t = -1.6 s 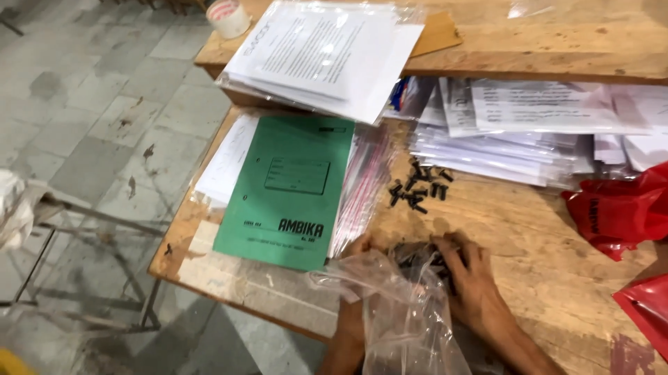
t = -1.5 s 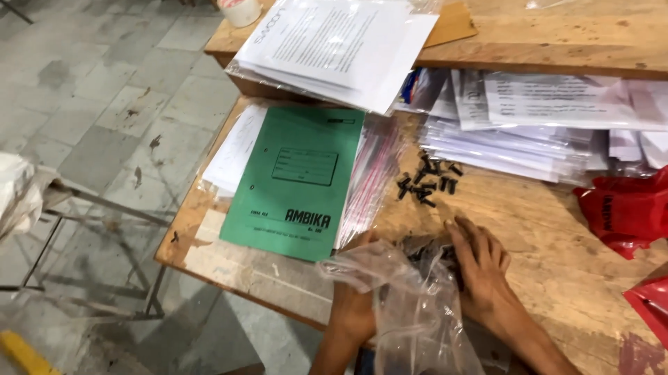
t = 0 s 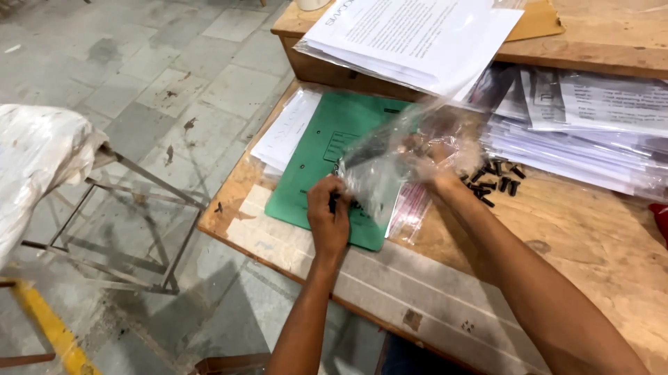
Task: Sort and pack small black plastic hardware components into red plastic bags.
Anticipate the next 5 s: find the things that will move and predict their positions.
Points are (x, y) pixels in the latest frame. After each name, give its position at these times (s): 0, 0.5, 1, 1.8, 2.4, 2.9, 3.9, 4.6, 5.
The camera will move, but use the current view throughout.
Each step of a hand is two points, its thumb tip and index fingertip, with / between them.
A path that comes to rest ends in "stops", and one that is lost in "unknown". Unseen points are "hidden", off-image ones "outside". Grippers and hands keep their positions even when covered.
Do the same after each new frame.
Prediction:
clear plastic bag of black screws: (391, 167) (398, 160) (398, 160) (392, 192) (394, 190) (400, 197) (428, 232) (439, 236) (444, 229)
heap of black screws: hidden hidden hidden hidden hidden hidden (424, 224) (473, 267) (495, 276)
left hand: (340, 187)/(336, 180) (420, 216)/(376, 175) (402, 254)/(401, 259) (420, 269)/(411, 225) (365, 213)/(320, 181) (348, 217)/(323, 187) (347, 226)/(346, 195) (399, 253)/(448, 200) (437, 240)/(484, 210)
right hand: (409, 147)/(412, 134) (524, 163)/(537, 121) (544, 189)/(536, 174) (434, 224)/(412, 209) (359, 190)/(354, 154) (359, 219)/(341, 174) (423, 252)/(413, 224) (471, 294)/(456, 266) (490, 312)/(472, 275)

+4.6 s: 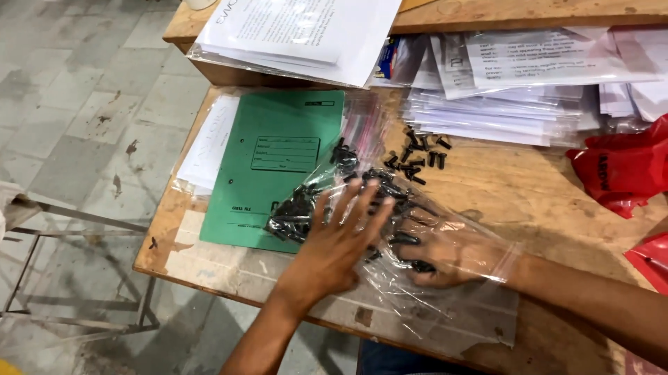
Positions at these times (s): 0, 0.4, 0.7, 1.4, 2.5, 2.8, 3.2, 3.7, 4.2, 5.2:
clear plastic bag of black screws: (371, 229) (378, 219) (372, 215) (353, 197) (341, 212) (339, 208) (342, 206) (342, 213) (340, 216) (333, 205)
heap of black screws: (412, 250) (439, 251) (454, 263) (478, 211) (471, 187) (471, 184) (465, 181) (467, 181) (443, 161) (436, 156)
left hand: (338, 254)/(370, 192) (373, 231)/(407, 193) (365, 212)/(393, 185) (341, 203)/(361, 168) (360, 263)/(364, 261) (350, 263)/(353, 262) (331, 263)/(342, 256) (312, 271)/(336, 250) (405, 267)/(433, 243) (453, 225)/(402, 157)
right hand: (414, 278)/(398, 252) (439, 288)/(419, 254) (451, 288)/(438, 268) (466, 230)/(462, 211) (497, 154)/(480, 147) (461, 238)/(485, 163) (446, 212)/(457, 164) (441, 236)/(448, 177) (425, 202)/(423, 171) (425, 181)/(435, 149)

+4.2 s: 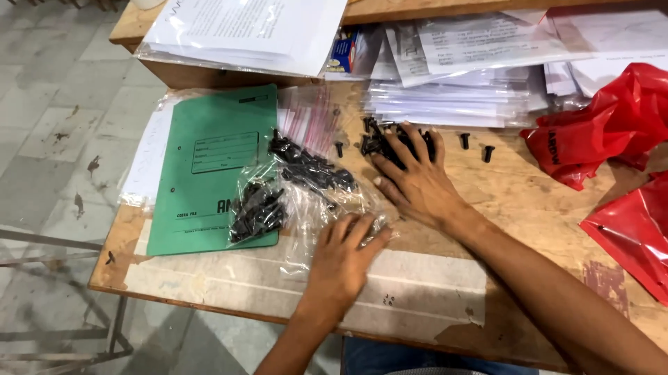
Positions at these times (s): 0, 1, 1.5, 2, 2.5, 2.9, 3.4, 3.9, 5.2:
handful of black screws: hidden hidden hidden hidden hidden hidden (413, 193) (395, 199) (380, 207)
left hand: (364, 250)/(389, 223) (410, 207)/(357, 143) (406, 198)/(354, 144) (349, 226)/(351, 201) (398, 213)/(398, 193) (407, 197)/(406, 178) (380, 179)/(419, 172) (370, 188)/(402, 178) (358, 195)/(381, 161)
right hand: (382, 187)/(378, 156) (381, 166)/(389, 135) (442, 134)/(439, 109) (454, 170)/(442, 148) (414, 199)/(417, 166) (446, 197)/(446, 182) (469, 188)/(467, 174) (447, 194)/(437, 180) (444, 190)/(443, 178)

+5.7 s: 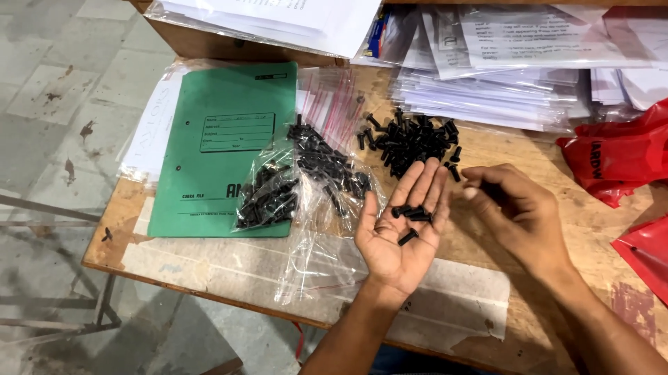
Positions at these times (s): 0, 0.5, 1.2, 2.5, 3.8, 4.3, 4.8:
handful of black screws: (411, 219) (379, 215) (384, 212) (378, 211) (410, 214) (427, 218) (427, 216)
small bunch of black screws: hidden (500, 193) (491, 187) (505, 172) (518, 186) (527, 183) (523, 183)
left hand: (368, 189)/(419, 163) (331, 195)/(377, 157) (335, 193)/(380, 157) (331, 192)/(373, 156) (361, 189)/(413, 160) (381, 187)/(441, 167) (379, 188)/(437, 165)
right hand: (467, 202)/(459, 181) (474, 188)/(473, 162) (472, 197)/(477, 173) (483, 151)/(483, 159) (560, 152)/(497, 153) (618, 149)/(504, 141) (597, 157)/(500, 144)

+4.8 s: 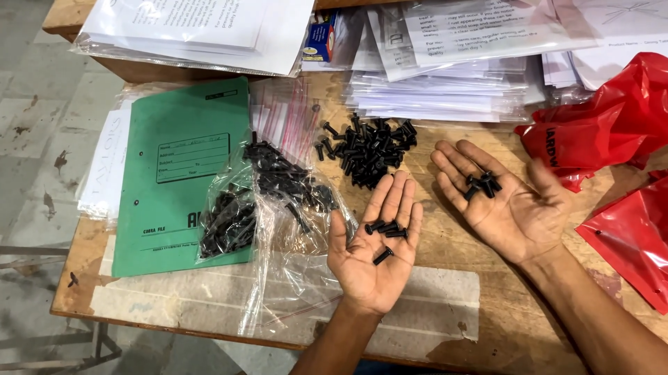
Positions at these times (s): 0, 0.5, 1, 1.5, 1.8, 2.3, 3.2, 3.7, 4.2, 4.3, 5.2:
handful of black screws: (385, 233) (384, 236) (383, 235) (386, 235) (390, 238) (347, 245) stops
small bunch of black screws: hidden hidden hidden hidden hidden hidden (440, 172) (487, 159) (481, 161) (478, 161) (459, 166)
left hand: (331, 210)/(391, 177) (329, 211)/(389, 175) (329, 211)/(388, 176) (330, 214)/(388, 178) (352, 213)/(392, 185) (327, 217)/(340, 224) (323, 218)/(339, 228) stops
right hand: (547, 155)/(456, 144) (495, 170)/(453, 152) (503, 169)/(453, 148) (507, 166)/(454, 148) (448, 195)/(419, 188) (426, 156)/(412, 131) (434, 184)/(435, 162) (511, 152)/(496, 144) (491, 132)/(460, 151) (440, 159)/(443, 163) (453, 165)/(446, 163)

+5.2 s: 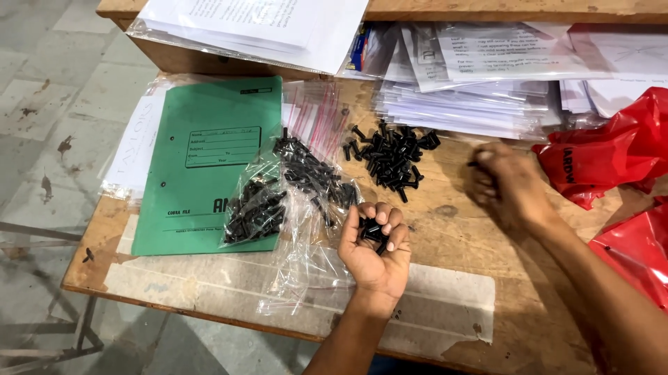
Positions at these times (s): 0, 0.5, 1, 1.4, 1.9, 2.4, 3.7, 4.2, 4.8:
handful of black screws: (373, 232) (373, 230) (395, 224) (404, 226) (405, 231) (368, 229) (357, 228) stops
small bunch of black screws: (480, 169) (498, 182) (496, 185) (485, 189) (481, 204) hidden hidden hidden hidden
small bunch of black screws: hidden hidden hidden hidden hidden hidden (444, 180) (495, 163) (492, 184)
left hand: (352, 206)/(368, 216) (354, 205)/(369, 215) (362, 201)/(395, 178) (368, 200)/(408, 171) (382, 208)/(412, 185) (349, 206)/(366, 210) (333, 203)/(349, 212) stops
right hand: (475, 167)/(468, 165) (510, 164)/(492, 167) (530, 154)/(481, 155) (535, 151)/(469, 158) (516, 178)/(476, 177) (433, 173)/(425, 163) (448, 188)/(440, 173) (514, 149)/(499, 162) (497, 155)/(475, 159)

